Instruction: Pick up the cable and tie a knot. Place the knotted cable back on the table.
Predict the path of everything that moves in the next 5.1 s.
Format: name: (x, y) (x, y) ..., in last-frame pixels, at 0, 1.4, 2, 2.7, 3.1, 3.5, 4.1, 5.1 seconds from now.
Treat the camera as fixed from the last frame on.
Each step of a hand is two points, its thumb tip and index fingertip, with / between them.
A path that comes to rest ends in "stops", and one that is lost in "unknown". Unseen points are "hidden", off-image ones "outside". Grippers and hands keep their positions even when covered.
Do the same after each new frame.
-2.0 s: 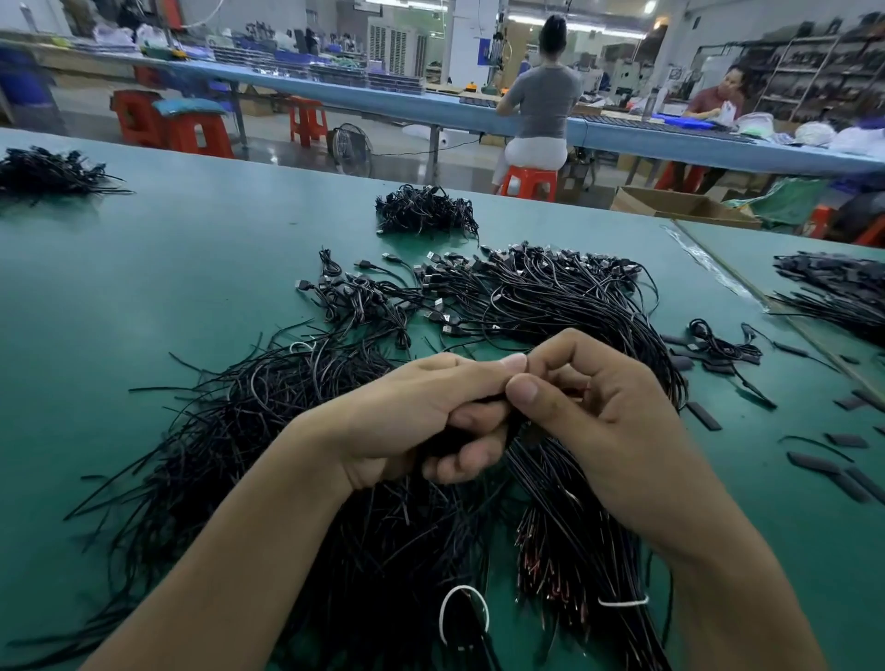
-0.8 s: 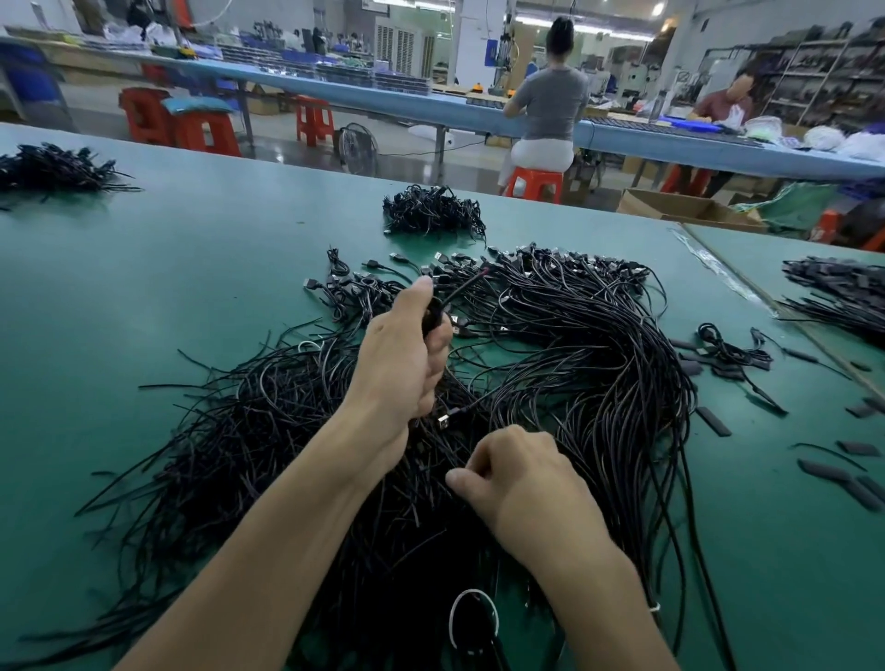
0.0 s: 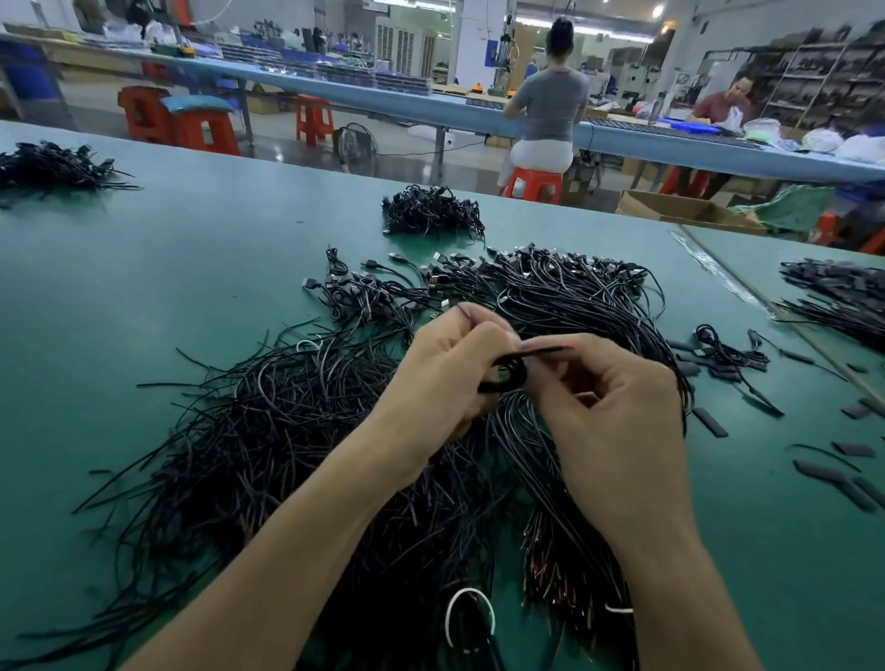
black USB cable: (506, 374) (523, 406) (500, 419) (541, 373) (535, 339) (516, 367) (530, 346) (544, 349)
left hand: (505, 341)/(512, 355) (587, 445)/(539, 453) (559, 381)/(570, 388) (560, 332)/(571, 327) (539, 368)/(517, 345) (476, 330)/(524, 279) (537, 367)/(519, 365) (547, 389)/(537, 382)
right hand: (513, 361)/(506, 354) (508, 412)/(480, 396) (547, 362)/(538, 368) (533, 336)/(520, 356) (536, 347)/(533, 372) (523, 364)/(515, 387) (543, 348)/(531, 367) (548, 364)/(536, 393)

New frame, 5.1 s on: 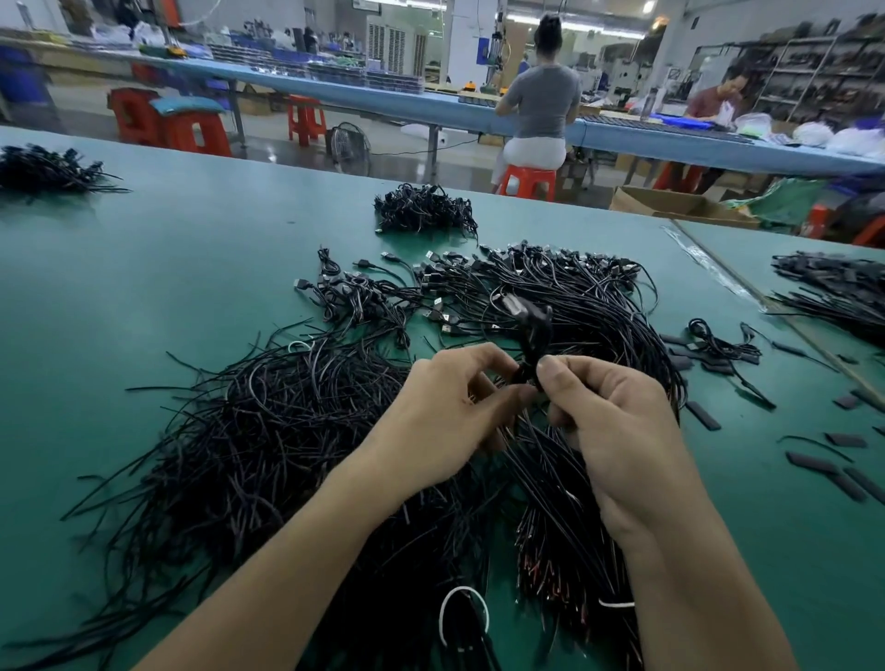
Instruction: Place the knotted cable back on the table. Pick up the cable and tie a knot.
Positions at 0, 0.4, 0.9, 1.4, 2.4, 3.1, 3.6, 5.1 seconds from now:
black USB cable: (532, 346) (440, 273) (420, 303) (420, 303) hidden hidden hidden hidden
black USB cable: hidden hidden hidden (508, 368) (496, 369) (576, 377) (455, 384) (442, 350)
left hand: (537, 386)/(527, 379) (433, 308)/(427, 302) (470, 367)/(504, 355) (511, 371)/(497, 369) (528, 381)/(498, 366) (546, 402)/(463, 457) (428, 278)/(469, 282) (456, 242)/(489, 305)
right hand: (537, 360)/(525, 389) (551, 382)/(540, 394) (522, 434)/(533, 438) (529, 379)/(522, 395) (515, 355)/(498, 355) (688, 333)/(653, 356) (480, 406)/(476, 448) (503, 363)/(481, 399)

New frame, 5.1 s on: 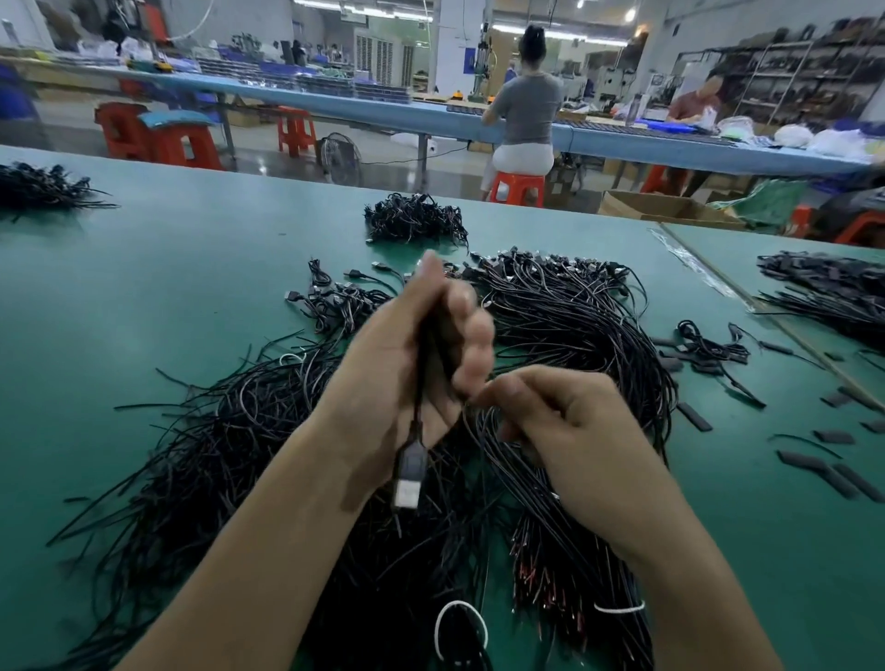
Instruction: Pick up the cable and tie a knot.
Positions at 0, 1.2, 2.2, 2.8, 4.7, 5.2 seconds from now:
black USB cable: (431, 362) (495, 433) (439, 330) (487, 358) (507, 427) (508, 423)
left hand: (442, 255)/(475, 318) (533, 344)/(574, 416) (438, 277)/(459, 360) (480, 315)/(526, 348) unknown
right hand: (493, 373)/(472, 409) (506, 365)/(519, 373) (439, 479)/(454, 493) (502, 369)/(500, 382) (491, 461)/(473, 416) (488, 440)/(481, 412)

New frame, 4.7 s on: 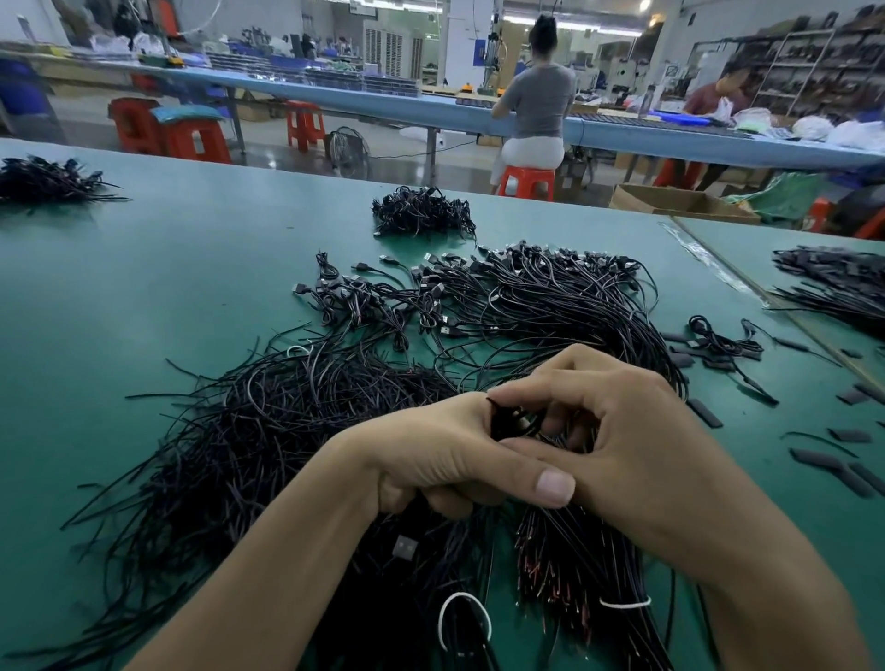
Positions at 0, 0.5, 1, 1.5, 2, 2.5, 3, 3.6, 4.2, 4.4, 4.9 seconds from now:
black USB cable: (512, 419) (513, 415) (508, 451) (515, 379) (489, 337) (555, 357) (548, 343) (529, 335) (540, 355) (551, 375) (520, 345)
right hand: (495, 453)/(478, 408) (492, 432)/(485, 404) (512, 407)/(518, 405) (543, 342)/(547, 347) (503, 335)/(490, 363) (565, 333)/(542, 333) (557, 323)/(539, 335) (542, 326)/(536, 350) (553, 342)/(533, 354) (555, 345)/(537, 353) (534, 348)/(521, 371)

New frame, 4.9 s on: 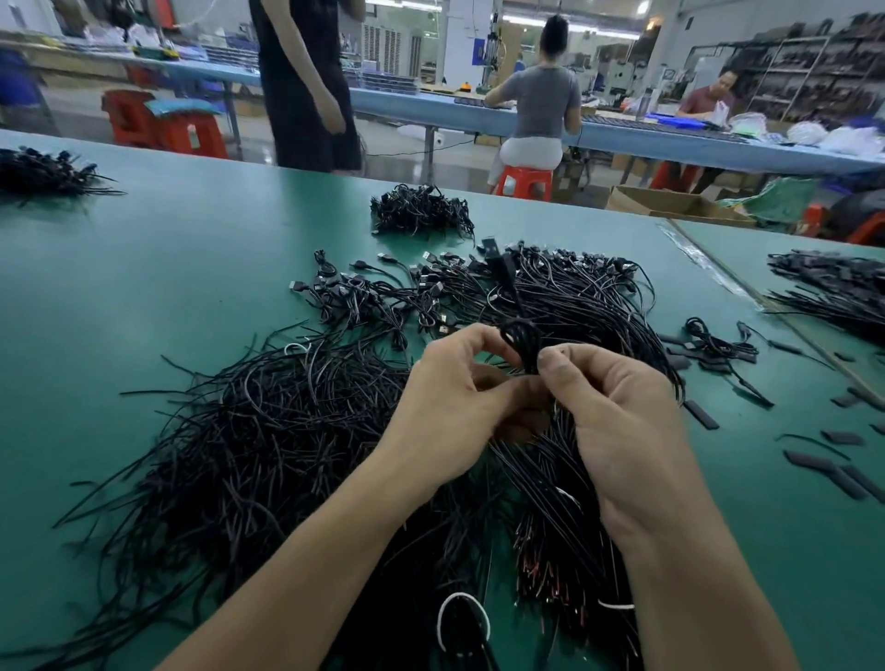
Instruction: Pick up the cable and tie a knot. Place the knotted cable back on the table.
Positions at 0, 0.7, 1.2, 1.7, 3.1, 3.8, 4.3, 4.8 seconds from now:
black USB cable: (523, 346) (520, 375) (415, 305) (415, 305) hidden hidden hidden hidden
black USB cable: hidden hidden hidden hidden (510, 389) (517, 285) (538, 365) (463, 375)
left hand: (542, 378)/(526, 361) (531, 393)/(537, 363) (413, 339)/(421, 274) (437, 385)/(484, 370) (495, 390)/(490, 398) (472, 303)/(435, 373) (539, 377)/(465, 421) (451, 274)/(522, 297)
right hand: (536, 349)/(523, 372) (535, 366)/(518, 392) (514, 400)/(514, 415) (486, 419)/(491, 412) (486, 367)/(473, 385) (590, 372)/(587, 367) (579, 341)/(578, 361) (483, 401)/(479, 438)

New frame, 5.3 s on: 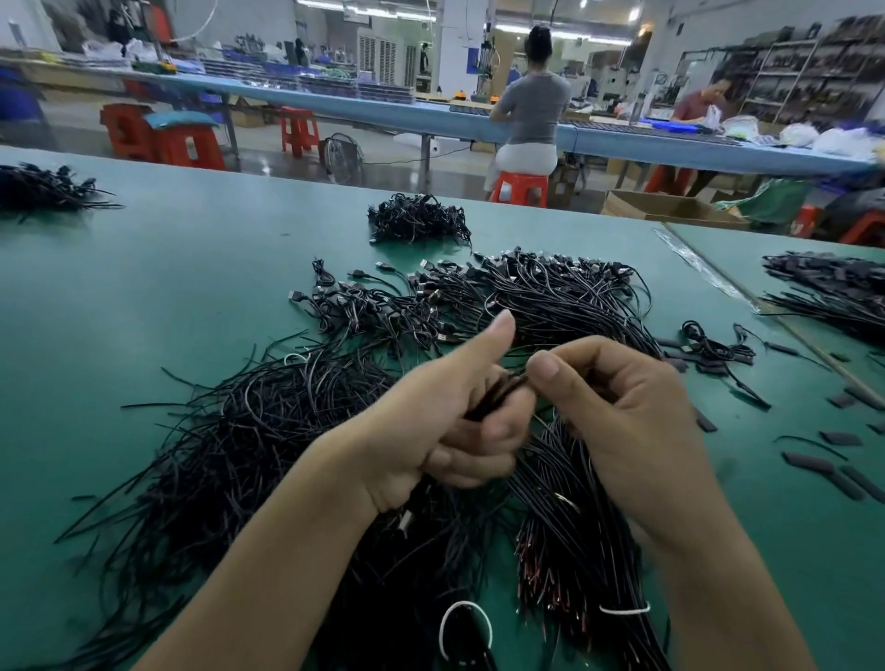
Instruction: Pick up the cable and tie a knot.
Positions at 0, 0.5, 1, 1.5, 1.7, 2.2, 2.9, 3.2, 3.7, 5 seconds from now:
black USB cable: (495, 396) (466, 322) (488, 341) (501, 427) (501, 419) (512, 431) (479, 380) (455, 344) (450, 345) (452, 447)
left hand: (521, 314)/(495, 430) (505, 322)/(525, 320) (478, 280)/(471, 339) (522, 361)/(512, 438) (535, 358)/(493, 459) (530, 331)/(481, 421) (481, 324)/(493, 403) (437, 285)/(486, 366) (433, 281)/(455, 375) (495, 356)/(476, 412)
right hand: (533, 359)/(529, 382) (510, 388)/(500, 416) (524, 355)/(510, 402) (500, 411)/(508, 441) (535, 382)/(539, 378) (526, 375)/(551, 385) (539, 342)/(517, 369) (460, 444)/(464, 452) (485, 443)/(491, 460) (469, 409)/(474, 422)

